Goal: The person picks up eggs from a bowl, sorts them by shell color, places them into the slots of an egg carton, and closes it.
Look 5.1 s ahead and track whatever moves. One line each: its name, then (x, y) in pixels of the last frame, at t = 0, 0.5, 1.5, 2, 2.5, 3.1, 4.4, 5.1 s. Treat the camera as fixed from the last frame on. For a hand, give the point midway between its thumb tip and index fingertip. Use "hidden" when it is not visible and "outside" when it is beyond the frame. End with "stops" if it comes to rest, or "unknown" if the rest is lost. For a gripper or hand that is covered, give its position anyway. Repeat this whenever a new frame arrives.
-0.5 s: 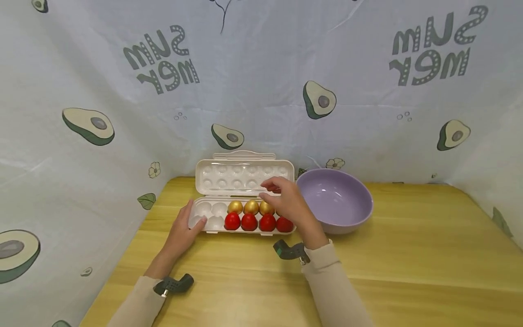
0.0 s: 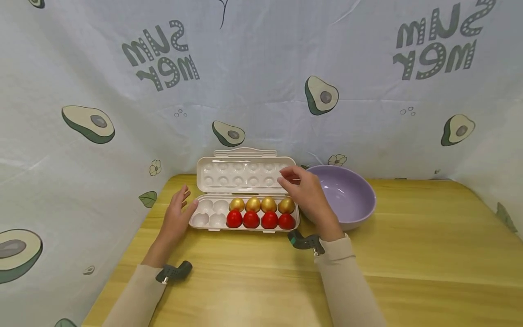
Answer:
white plastic egg carton lid: (247, 174) (247, 174) (247, 174) (246, 174) (245, 175) (242, 177) (242, 184) (241, 200)
left hand: (200, 192) (196, 173) (204, 165) (201, 163) (200, 162) (197, 169) (198, 179) (205, 201)
right hand: (289, 177) (304, 165) (308, 161) (310, 160) (309, 161) (307, 163) (306, 175) (295, 197)

